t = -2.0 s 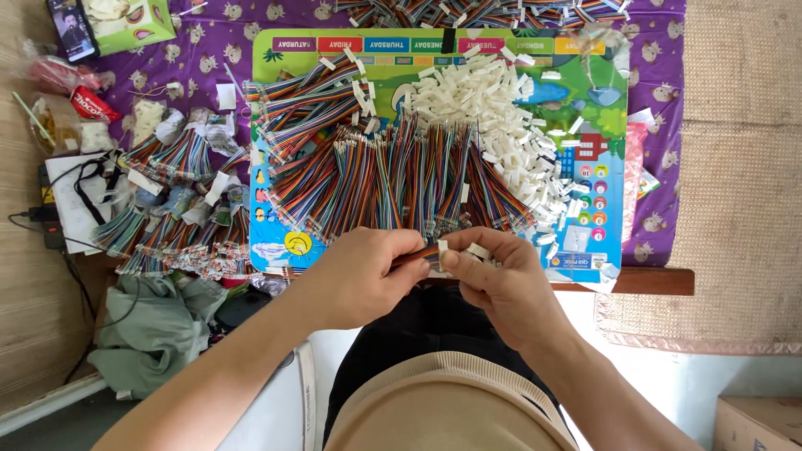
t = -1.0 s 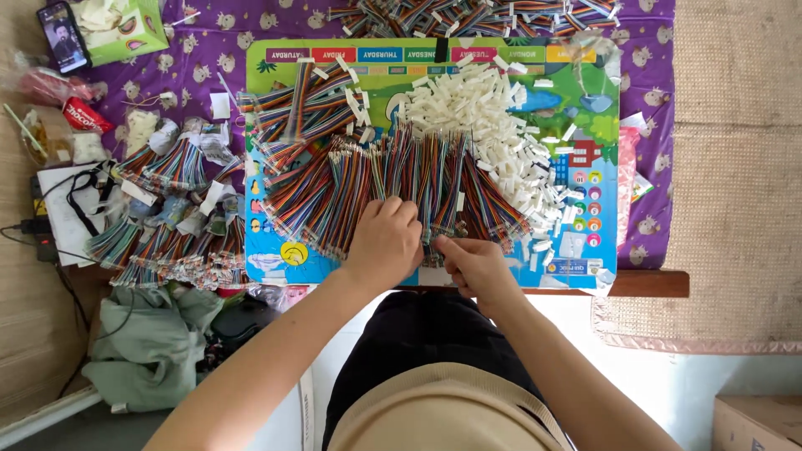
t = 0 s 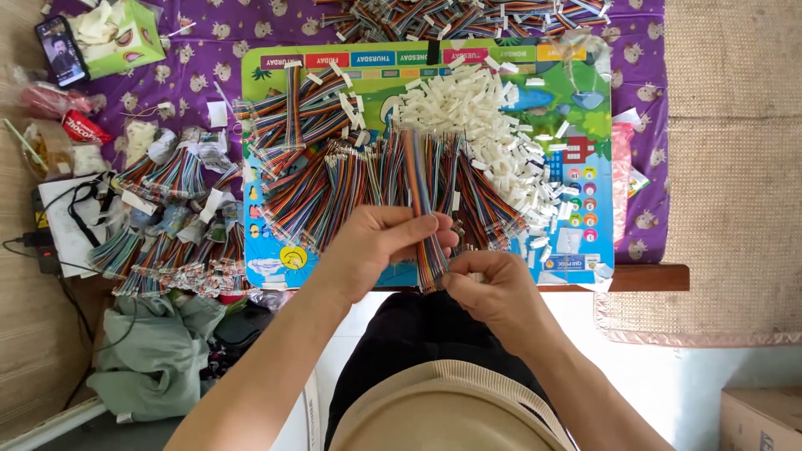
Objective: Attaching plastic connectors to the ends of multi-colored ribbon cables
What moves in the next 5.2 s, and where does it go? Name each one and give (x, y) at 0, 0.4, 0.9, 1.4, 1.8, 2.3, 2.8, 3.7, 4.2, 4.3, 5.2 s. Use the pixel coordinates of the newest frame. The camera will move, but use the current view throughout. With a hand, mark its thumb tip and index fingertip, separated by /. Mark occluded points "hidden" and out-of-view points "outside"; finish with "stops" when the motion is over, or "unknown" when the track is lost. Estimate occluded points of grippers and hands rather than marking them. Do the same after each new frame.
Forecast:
multi-colored ribbon cable: (420, 210) (400, 234) (395, 289) (391, 278) (399, 311) (389, 293) (383, 293) (345, 314) (348, 312) (352, 313) (416, 270)
handful of white plastic connectors: (476, 277) (478, 272) (481, 265) (484, 257) (480, 268) (482, 262) (486, 257) (483, 267) stops
left hand: (441, 225)/(449, 225) (399, 160)/(417, 167) (451, 252)/(455, 254) (429, 242)/(437, 243) (448, 288)/(455, 292) (442, 260)/(448, 263) (442, 281)/(444, 287) (420, 297)/(422, 299) (419, 300)/(421, 302) (421, 297)/(426, 304) (433, 276)/(427, 303)
right hand: (446, 279)/(441, 283) (432, 283)/(424, 284) (453, 219)/(438, 230) (488, 226)/(438, 212) (454, 237)/(439, 233) (452, 251)/(443, 240) (455, 278)/(445, 258) (446, 284)/(438, 267) (442, 289)/(439, 281) (442, 289)/(438, 283) (441, 271)/(438, 272)

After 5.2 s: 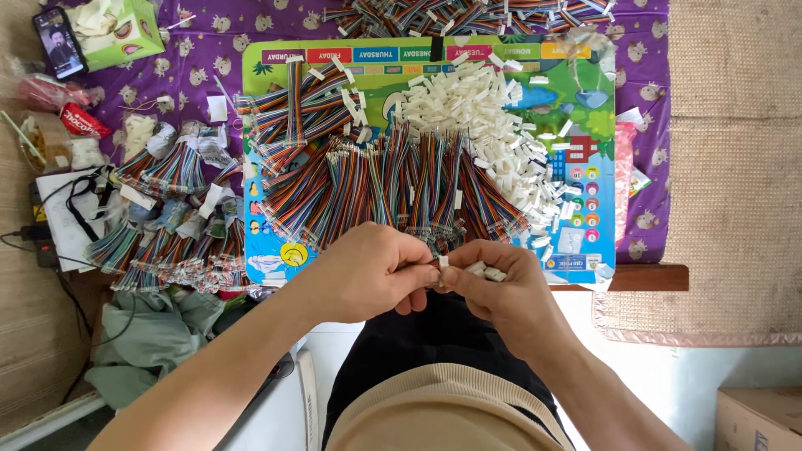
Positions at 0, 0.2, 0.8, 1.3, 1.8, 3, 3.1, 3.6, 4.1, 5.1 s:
multi-colored ribbon cable: (420, 269) (418, 263) (402, 248) (382, 254) (423, 258) (302, 101) stops
multi-colored ribbon cable: hidden hidden hidden hidden hidden (431, 177) (427, 189) (410, 215) (458, 183) (432, 283)
handful of white plastic connectors: (486, 271) (487, 266) (499, 283) (500, 263) (491, 262) (468, 261) (466, 275) (479, 273) (486, 266) (528, 236)
left hand: (436, 275)/(429, 302) (427, 275)/(415, 305) (429, 261)/(438, 252) (444, 266)/(442, 248) (440, 268)/(431, 285) (424, 238)/(423, 228) (422, 250)/(419, 219) (392, 174)/(419, 175) (451, 245)/(460, 239) (470, 257)/(477, 257)
right hand: (444, 270)/(441, 271) (444, 265)/(439, 263) (457, 248)/(450, 253) (459, 254)/(450, 255) (449, 256)/(446, 253) (445, 231)/(429, 239) (440, 250)/(432, 250) (434, 283)/(467, 292) (437, 256)/(463, 287) (464, 218)/(452, 235)

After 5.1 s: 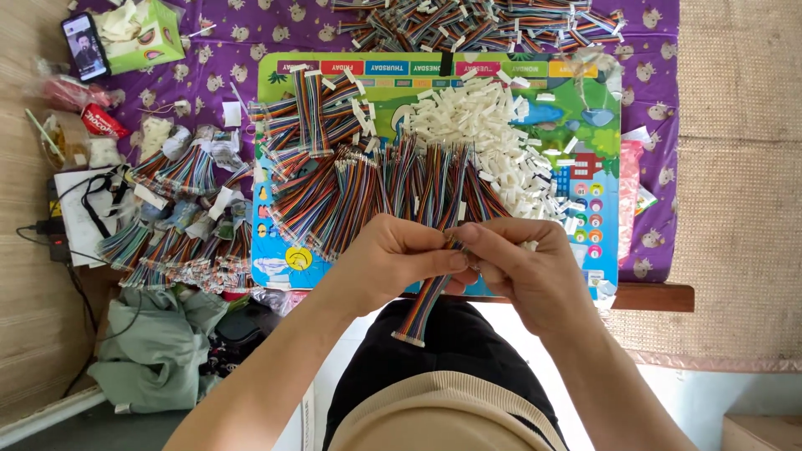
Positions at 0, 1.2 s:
multi-colored ribbon cable: (429, 291) (452, 247)
handful of white plastic connectors: (523, 248) (488, 282)
left hand: (466, 268)/(473, 267) (454, 257)/(459, 269)
right hand: (461, 228)/(450, 245) (485, 224)/(453, 245)

